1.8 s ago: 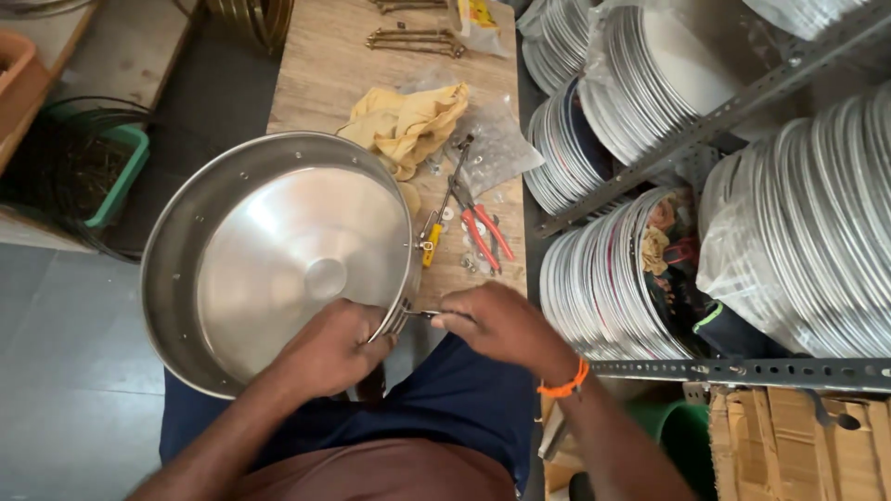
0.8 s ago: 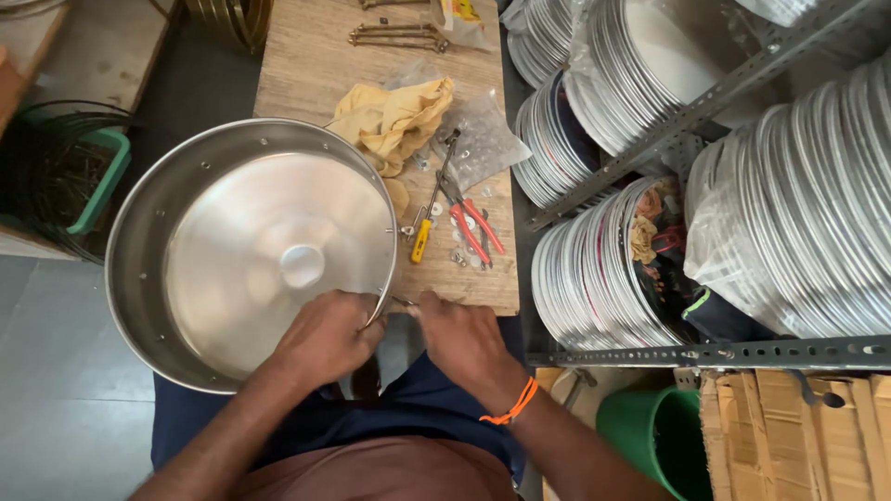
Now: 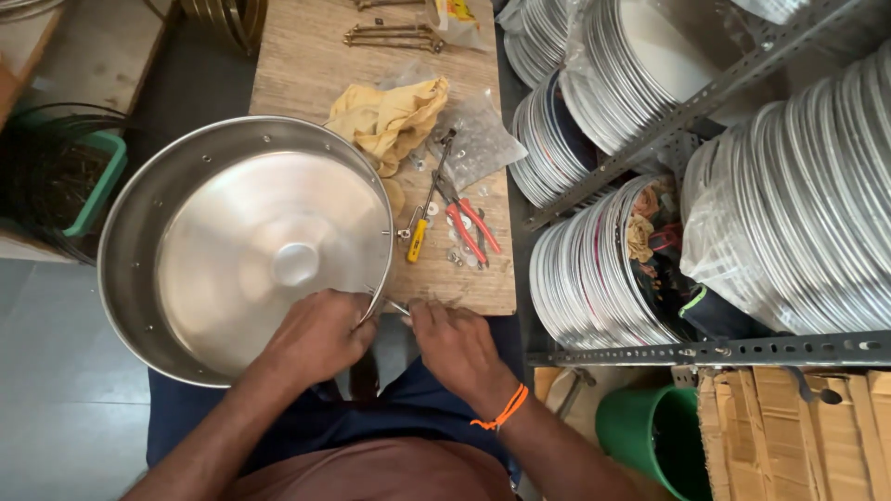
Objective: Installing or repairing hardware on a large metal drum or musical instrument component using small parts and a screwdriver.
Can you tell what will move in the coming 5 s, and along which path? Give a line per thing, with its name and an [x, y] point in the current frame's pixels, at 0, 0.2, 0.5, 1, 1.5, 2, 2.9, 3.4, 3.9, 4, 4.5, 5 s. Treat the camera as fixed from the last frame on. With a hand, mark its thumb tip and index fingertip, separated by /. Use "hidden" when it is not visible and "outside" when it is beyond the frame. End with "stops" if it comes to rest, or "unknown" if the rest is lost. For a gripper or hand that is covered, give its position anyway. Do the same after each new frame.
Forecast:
metal scissors: [401, 309] [397, 309] [404, 321] [470, 297] [429, 260] stops
left hand: [371, 325]/[366, 324] [372, 329]/[369, 329] [372, 333]/[366, 333] [362, 318]/[354, 320] [368, 313]/[361, 314] [367, 317]/[358, 319] [363, 310]/[348, 319] [366, 314]/[361, 311] [347, 282]/[350, 293] [324, 277]/[345, 273] [345, 280]/[364, 263] [373, 290]/[371, 284]
right hand: [413, 322]/[415, 305] [412, 316]/[425, 316] [417, 318]/[409, 340] [472, 319]/[463, 310] [467, 272]/[462, 242] [459, 264]/[449, 250] [412, 296]/[402, 273] [394, 293]/[396, 265] [399, 289]/[400, 276] [401, 288]/[404, 279] [403, 295]/[403, 290] [407, 290]/[405, 288]

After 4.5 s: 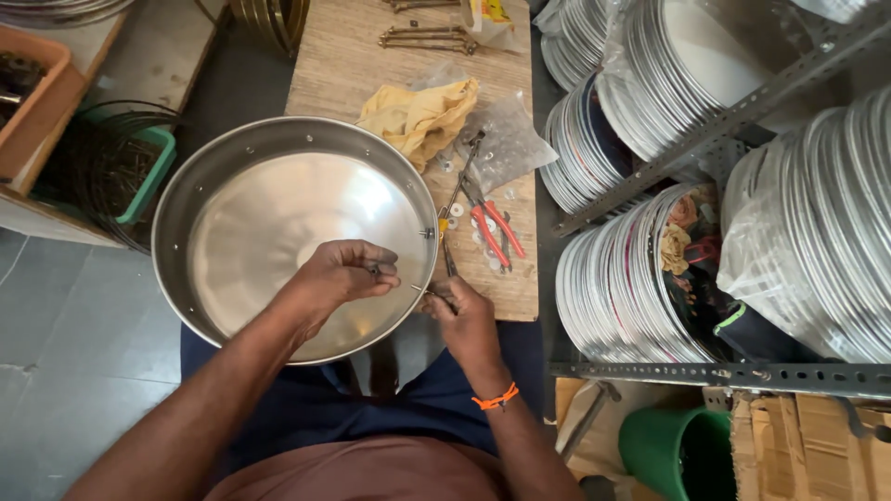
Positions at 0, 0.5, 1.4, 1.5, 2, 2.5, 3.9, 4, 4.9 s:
left hand: [374, 279]/[392, 263] [400, 291]/[398, 284] [409, 282]/[407, 278] [414, 285]/[411, 280] [412, 288]/[414, 281] [416, 293]/[412, 282] [412, 284]/[414, 277] [416, 285]/[415, 277] [419, 291]/[419, 278]

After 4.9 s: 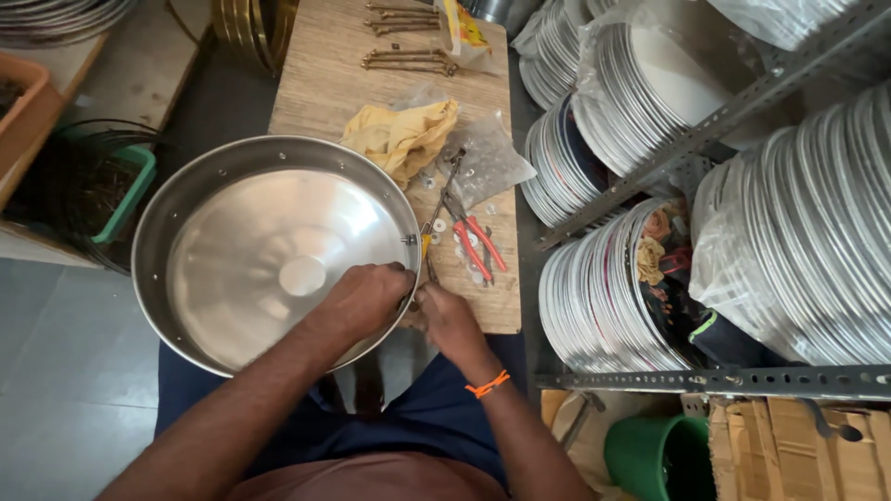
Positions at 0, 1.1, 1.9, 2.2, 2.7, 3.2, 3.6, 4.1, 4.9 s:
steel drum shell: [277, 257] [288, 266] [301, 270] [298, 270] [294, 273] [294, 267] [294, 267] [286, 257] [282, 262]
left hand: [406, 304]/[405, 292] [401, 298]/[401, 291] [398, 283]/[404, 277] [396, 289]/[396, 280] [398, 272]/[398, 271] [385, 285]/[387, 281] [389, 278]/[391, 281] [399, 326]/[395, 312] [391, 337]/[399, 326]
right hand: [425, 301]/[424, 297] [422, 308]/[412, 288] [421, 300]/[410, 305] [419, 298]/[406, 305] [418, 301]/[409, 314] [420, 298]/[413, 317] [417, 299]/[411, 317] [417, 294]/[411, 307] [421, 304]/[412, 318]

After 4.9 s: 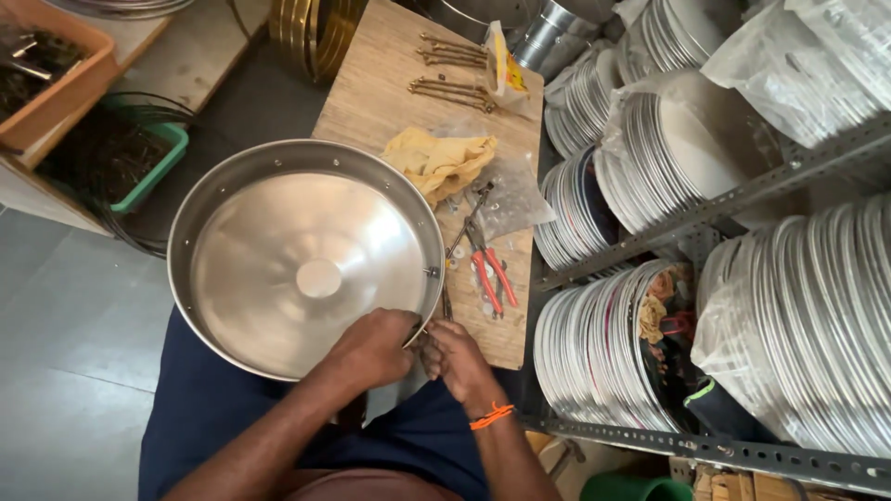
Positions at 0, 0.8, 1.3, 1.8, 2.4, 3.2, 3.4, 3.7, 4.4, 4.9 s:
steel drum shell: [306, 260] [306, 256] [315, 252] [313, 249] [316, 248] [290, 249] [301, 240] [308, 243] [294, 249] [297, 279]
red-handled pliers: [486, 264] [486, 264] [486, 264] [486, 264] [492, 257] [451, 268] stops
left hand: [402, 351]/[410, 342] [400, 349]/[412, 337] [365, 376]/[375, 332] [375, 361]/[376, 343] [374, 361]/[379, 340] [374, 360]/[370, 349] [378, 354]/[373, 348] [368, 356]/[363, 350] [363, 375]/[359, 361] [322, 372]/[315, 348]
right hand: [432, 323]/[421, 335] [423, 330]/[416, 334] [452, 312]/[443, 318] [526, 316]/[532, 300] [495, 290]/[517, 254] [493, 281]/[491, 267] [489, 292]/[488, 278] [490, 294]/[487, 282] [496, 302]/[491, 288] [500, 311]/[497, 298]

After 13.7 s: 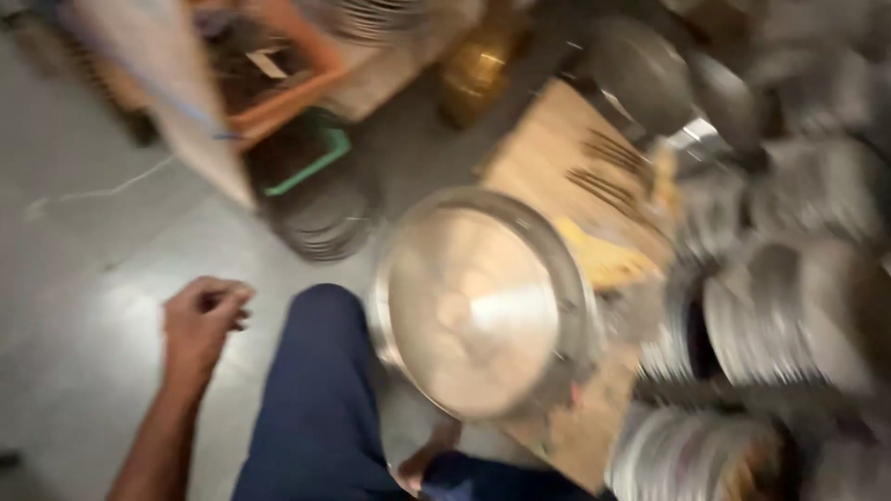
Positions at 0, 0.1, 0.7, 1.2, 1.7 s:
small metal washer: hidden [246, 304] outside [626, 455] [679, 410]
left hand: [247, 293]/[246, 294] [265, 311]/[260, 313] outside outside [535, 494]/[516, 498]

